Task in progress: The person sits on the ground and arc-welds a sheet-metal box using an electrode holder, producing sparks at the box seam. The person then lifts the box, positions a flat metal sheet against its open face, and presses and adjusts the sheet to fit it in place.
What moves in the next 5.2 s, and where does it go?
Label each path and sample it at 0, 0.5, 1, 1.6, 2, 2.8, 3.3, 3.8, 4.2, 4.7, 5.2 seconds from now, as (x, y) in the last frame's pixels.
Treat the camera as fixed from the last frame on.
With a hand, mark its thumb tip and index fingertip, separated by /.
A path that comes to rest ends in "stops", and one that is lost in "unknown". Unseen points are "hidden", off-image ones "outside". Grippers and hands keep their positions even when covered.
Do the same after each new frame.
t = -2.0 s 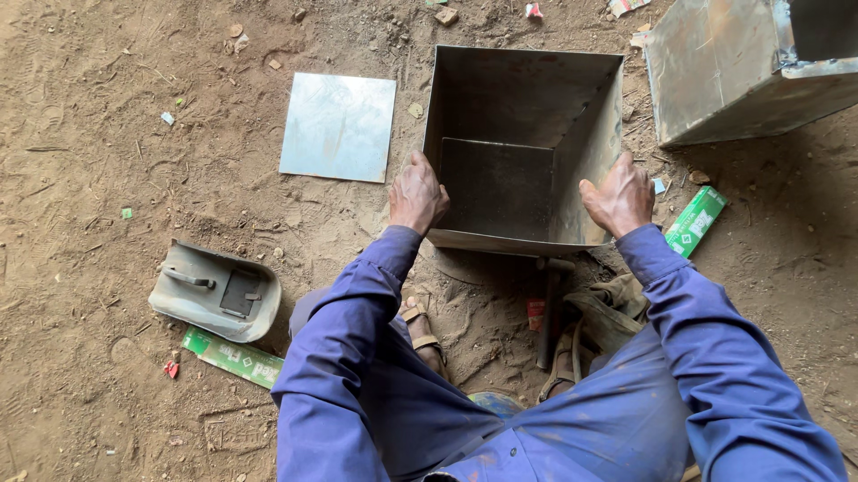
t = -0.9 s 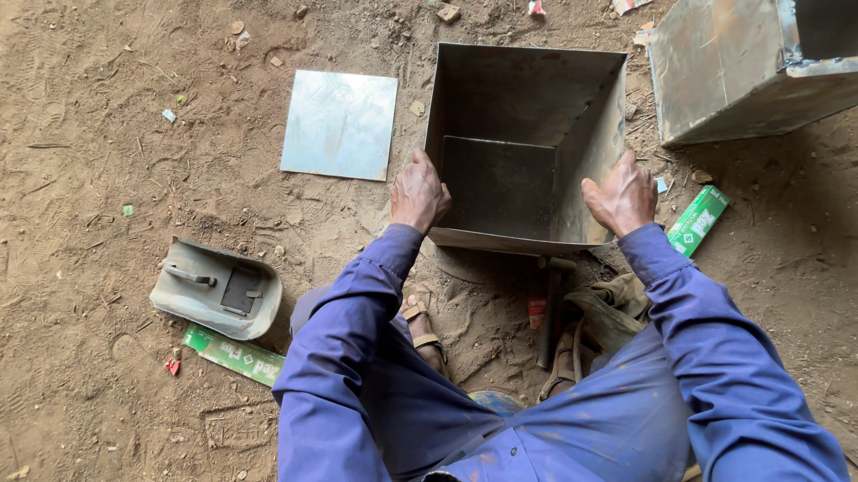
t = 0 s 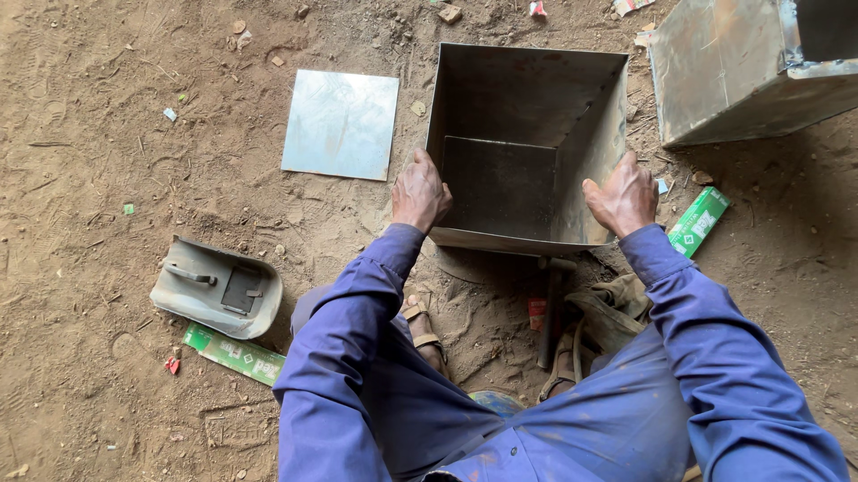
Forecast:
open-ended sheet-metal box: (526, 147) (525, 148) (525, 147) (525, 147) (525, 147) (526, 148) (526, 149) (527, 169) (527, 220) (523, 255) (521, 238)
left hand: (431, 177)/(424, 167) (432, 177)/(423, 167) (432, 176)/(424, 169) (433, 177)/(423, 166) (434, 177)/(423, 167) (434, 176)/(424, 167) (434, 177)/(422, 169) (421, 197)/(426, 202) (434, 226)/(420, 234) (431, 215)/(422, 202) (416, 206)/(422, 200)
right hand: (589, 183)/(626, 164) (588, 183)/(624, 166) (589, 183)/(625, 166) (589, 183)/(624, 166) (590, 183)/(625, 165) (591, 183)/(624, 169) (604, 183)/(625, 168) (622, 200)/(624, 196) (614, 262)/(626, 255) (608, 302)/(630, 287) (630, 205)/(637, 225)

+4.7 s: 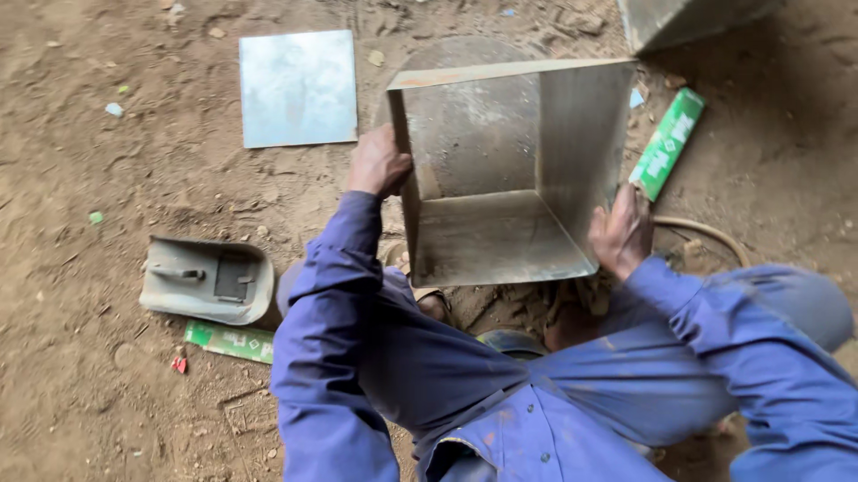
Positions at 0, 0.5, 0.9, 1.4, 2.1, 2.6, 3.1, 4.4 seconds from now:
open-ended sheet-metal box: (507, 174) (502, 155) (478, 112) (472, 98) (494, 83) (522, 55) (534, 59) (557, 53)
left hand: (407, 152)/(395, 141) (390, 143)/(394, 136) (356, 129)/(361, 126) (391, 97)/(370, 105) (414, 92)/(367, 49) (465, 116)/(394, 76) (487, 114)/(404, 74) (538, 94)/(457, 37)
right hand: (599, 203)/(618, 183) (606, 96)/(617, 117) (582, 54)/(592, 70) (578, 92)/(590, 78) (579, 132)/(582, 119) (538, 181)/(543, 178) (543, 191)/(552, 189) (572, 185)/(582, 181)

